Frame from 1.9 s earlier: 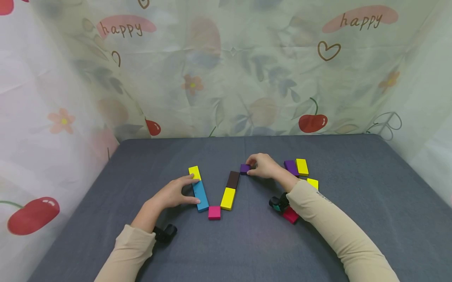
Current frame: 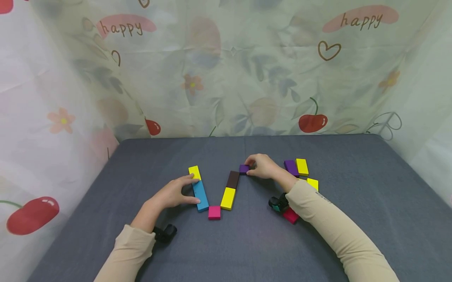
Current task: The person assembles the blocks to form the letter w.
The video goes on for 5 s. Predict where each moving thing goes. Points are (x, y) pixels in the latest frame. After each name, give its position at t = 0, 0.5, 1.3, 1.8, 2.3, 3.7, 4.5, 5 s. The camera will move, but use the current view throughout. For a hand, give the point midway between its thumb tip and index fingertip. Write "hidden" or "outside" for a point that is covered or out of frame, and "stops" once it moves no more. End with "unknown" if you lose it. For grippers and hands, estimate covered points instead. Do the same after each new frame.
purple rectangular block: (291, 167) (291, 167) (291, 167) (291, 167) (291, 169) (291, 166) (278, 170) (271, 175)
right hand: (245, 168) (245, 167) (273, 163) (287, 164) (288, 167) (287, 165) (274, 170) (267, 174)

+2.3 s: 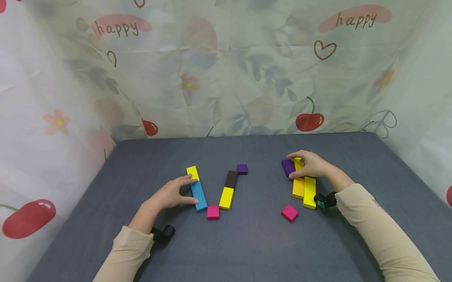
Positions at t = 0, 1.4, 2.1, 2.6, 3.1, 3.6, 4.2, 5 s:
purple rectangular block: (288, 168) (288, 165) (276, 169) (268, 174) (263, 177) (258, 180) stops
right hand: (285, 166) (284, 164) (272, 169) (265, 173) (260, 176) (255, 178) stops

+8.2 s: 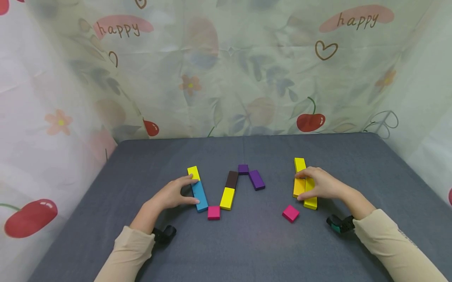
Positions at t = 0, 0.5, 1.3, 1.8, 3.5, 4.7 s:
orange rectangular block: (299, 186) (299, 187) (295, 185) (288, 186) (271, 196) (266, 198)
right hand: (294, 186) (294, 186) (290, 184) (284, 186) (266, 195) (261, 197)

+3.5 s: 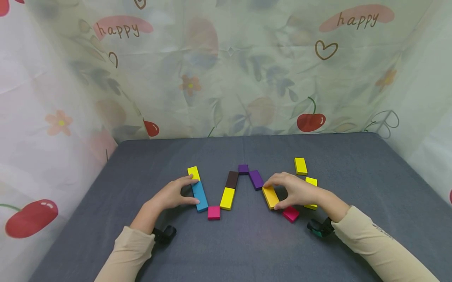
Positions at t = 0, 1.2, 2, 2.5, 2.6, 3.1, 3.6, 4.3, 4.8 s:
right hand: (266, 195) (261, 197) (265, 197) (263, 197) (261, 197) (260, 198) (261, 197) (266, 193) (281, 196)

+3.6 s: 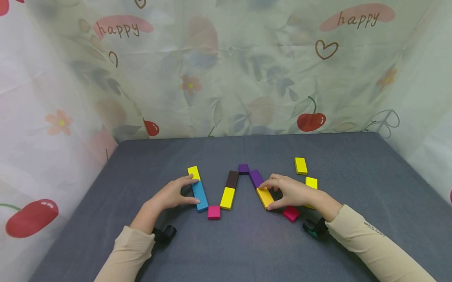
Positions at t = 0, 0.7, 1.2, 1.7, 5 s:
pink square block: (291, 214) (291, 214) (291, 214) (291, 214) (282, 210)
right hand: (261, 197) (266, 193) (281, 196) (287, 207) (281, 209)

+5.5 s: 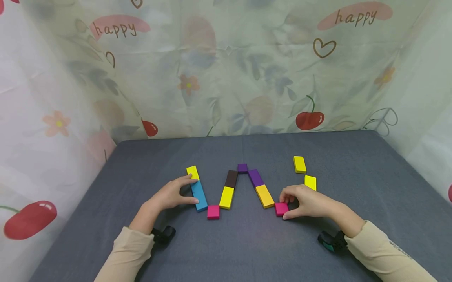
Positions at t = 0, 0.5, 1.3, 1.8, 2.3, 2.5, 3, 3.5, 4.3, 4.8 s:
long yellow block: (311, 183) (311, 183) (311, 183) (311, 183) (311, 183) (310, 191) (311, 191) (307, 190) (302, 189) (300, 189)
right hand: (281, 209) (281, 209) (282, 207) (285, 204) (303, 188) (306, 188) (306, 189) (303, 189) (298, 189) (296, 188)

